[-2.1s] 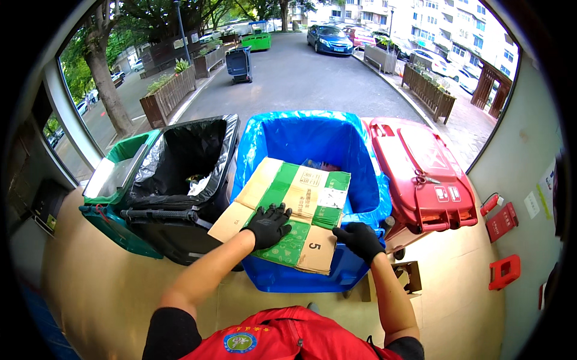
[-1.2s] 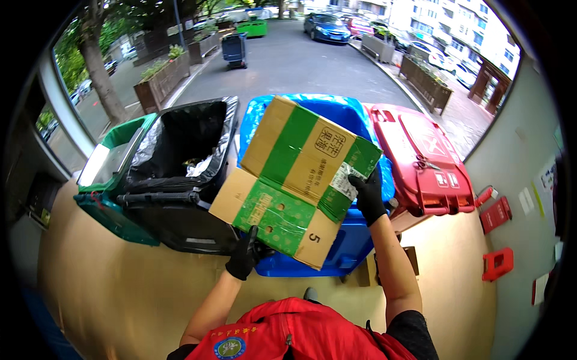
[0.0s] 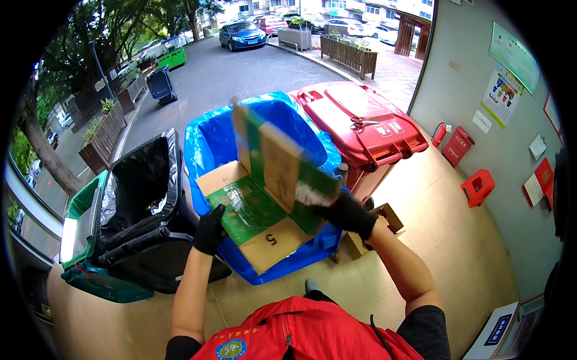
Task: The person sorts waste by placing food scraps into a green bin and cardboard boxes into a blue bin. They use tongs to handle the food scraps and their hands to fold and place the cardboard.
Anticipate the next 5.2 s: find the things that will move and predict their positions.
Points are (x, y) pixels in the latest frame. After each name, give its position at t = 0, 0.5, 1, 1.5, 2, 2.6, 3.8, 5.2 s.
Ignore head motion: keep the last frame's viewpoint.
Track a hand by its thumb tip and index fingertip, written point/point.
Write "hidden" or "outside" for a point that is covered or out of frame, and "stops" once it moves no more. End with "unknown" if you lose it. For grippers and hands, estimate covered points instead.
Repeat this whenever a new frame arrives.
green and brown flattened carton: (266, 191) (277, 198) (426, 256) (416, 244) (410, 244) (413, 238) (404, 213) (414, 236)
open carton of cardboard scraps: (375, 230) (375, 230) (375, 230) (375, 230) (375, 230) (375, 230) (375, 230) (366, 244)
left hand: (222, 203)/(231, 204) (264, 185)/(279, 181) (363, 241)/(362, 248) (368, 245)/(363, 251) (373, 243)/(359, 236) (362, 236)/(356, 233) (372, 231)/(375, 225) (374, 255)/(374, 257)
right hand: (312, 213)/(307, 188) (319, 252)/(305, 229) (423, 278)/(428, 275) (419, 253)/(421, 252) (416, 254)/(416, 255) (420, 248)/(419, 249) (404, 215)/(406, 215) (424, 239)/(423, 239)

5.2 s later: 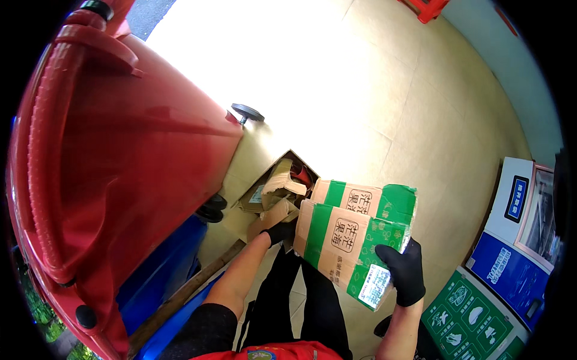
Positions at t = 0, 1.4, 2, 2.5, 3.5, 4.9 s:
green and brown flattened carton: (353, 238) (345, 240) (339, 242) (345, 229) (354, 196) (331, 188)
open carton of cardboard scraps: (281, 193) (283, 194) (278, 185) (282, 188) (274, 180) (279, 175)
left hand: (302, 222)/(306, 215) (294, 217)/(294, 210) (285, 209)/(287, 203) (284, 209)/(286, 204) (281, 209)/(283, 201) (285, 192)/(285, 190)
right hand: (381, 249)/(380, 236) (379, 239)/(376, 233) (378, 235)/(375, 231) (381, 213)/(380, 209) (383, 173)/(380, 167) (349, 174)/(363, 155)

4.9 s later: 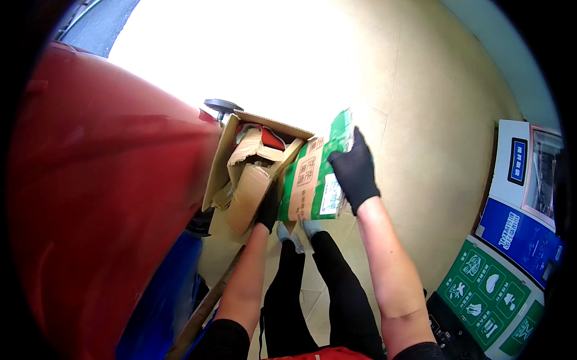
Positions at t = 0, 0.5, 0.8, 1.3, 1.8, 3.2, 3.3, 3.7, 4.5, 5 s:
green and brown flattened carton: (316, 175) (283, 153) (279, 159) (260, 178) hidden hidden hidden hidden hidden hidden
small flattened brown cardboard: hidden hidden hidden hidden outside outside outside hidden hidden (320, 265)
brown box with purple print: hidden hidden hidden hidden outside (125, 343) (114, 349) hidden hidden hidden
open carton of cardboard scraps: (260, 169) (248, 177) stops
left hand: (272, 186)/(272, 184) (279, 197)/(276, 185) (282, 223)/(278, 210) (293, 306)/(293, 298) outside (111, 340)/(113, 337) (104, 348)/(103, 343) unknown
right hand: (336, 153)/(348, 129) (282, 175)/(303, 150) (279, 176)/(297, 158) (323, 269)/(323, 238) outside outside outside unknown

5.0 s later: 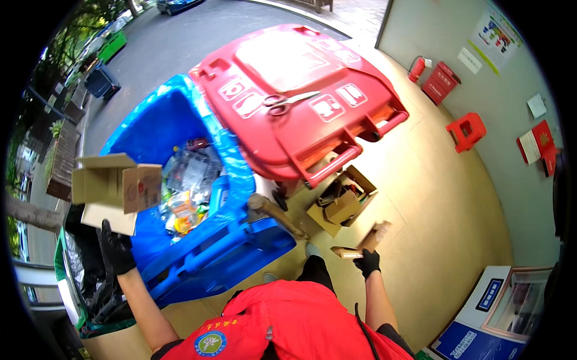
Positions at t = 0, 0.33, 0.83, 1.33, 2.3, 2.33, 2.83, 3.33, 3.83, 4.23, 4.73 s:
small flattened brown cardboard: (365, 243) (351, 212) (337, 197) (339, 199) hidden hidden hidden hidden hidden hidden hidden
brown box with purple print: (117, 189) (120, 212) (123, 225) (135, 227) (142, 219) (142, 220) (150, 206) (164, 193) (155, 191) (141, 207) (168, 276)
left hand: (104, 225)/(109, 218) (118, 247)/(106, 235) (116, 278)/(103, 263) (114, 270)/(120, 270) (122, 257)/(128, 257) (122, 257)/(128, 258) (130, 245)/(140, 248) (140, 227)/(148, 233) (147, 237)/(150, 227) (155, 267)/(145, 255) (171, 301)/(169, 286)
right hand: (363, 248)/(362, 247) (354, 220)/(354, 220) (339, 201)/(337, 198) (340, 192)/(341, 189) (342, 185)/(343, 184) (343, 185)/(344, 183) (344, 197)/(341, 194) (340, 187)/(342, 187) (343, 209)/(343, 204) (312, 210)/(301, 202) (224, 289)/(187, 277)

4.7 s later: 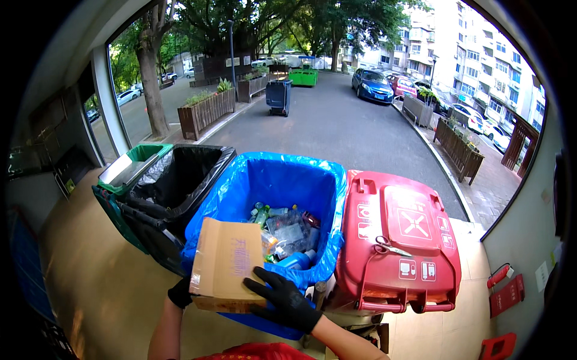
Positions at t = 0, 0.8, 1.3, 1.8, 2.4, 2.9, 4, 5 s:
brown box with purple print: (228, 264) (210, 242) (220, 242) (225, 247) (216, 250) (218, 253) (219, 254) (220, 260)
red-handled scissors: (389, 247) (389, 247) (389, 250) (400, 251) (259, 283) (261, 286) (257, 271) (214, 321)
left hand: (199, 274)/(207, 268) (240, 278)/(228, 254) (238, 278)/(237, 255) (229, 280)/(232, 253) (233, 266)/(226, 238) (231, 266)/(224, 239) (231, 265)/(230, 241) (228, 266)/(228, 249)
right hand: (257, 306)/(251, 278) (247, 290)/(249, 262) (376, 247)/(379, 241) (395, 257)/(402, 247) (266, 286)/(275, 275) (263, 294)/(268, 286) (264, 271)/(267, 269) (216, 331)/(215, 319)

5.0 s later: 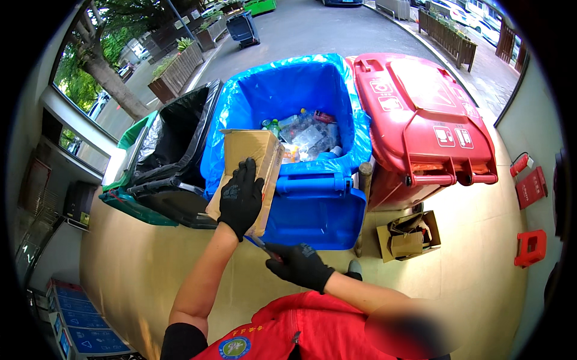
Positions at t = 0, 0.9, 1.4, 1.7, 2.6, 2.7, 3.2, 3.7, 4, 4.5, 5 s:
brown box with purple print: (247, 178) (238, 169) (243, 176) (251, 173) (245, 171) (246, 169) (254, 170) (255, 169) (254, 172) (261, 170) (265, 168)
red-handled scissors: (265, 248) (432, 129) (444, 133) stops
left hand: (258, 182)/(251, 163) (257, 188)/(251, 156) (256, 186)/(261, 159) (249, 193)/(237, 164) (239, 187)/(230, 172) (243, 185)/(232, 169) (235, 172)/(231, 164) (256, 188)/(243, 176) (255, 195)/(242, 183) (251, 193)/(244, 181) (247, 194)/(238, 160)
right hand: (271, 262)/(265, 248) (426, 130)/(445, 117) (285, 168)/(271, 145) (293, 157)/(278, 142) (276, 198)/(266, 176) (270, 201)/(261, 180) (269, 201)/(263, 197) (294, 156)/(310, 142) (301, 152)/(314, 141) (307, 155)/(303, 158) (309, 159)/(300, 153)

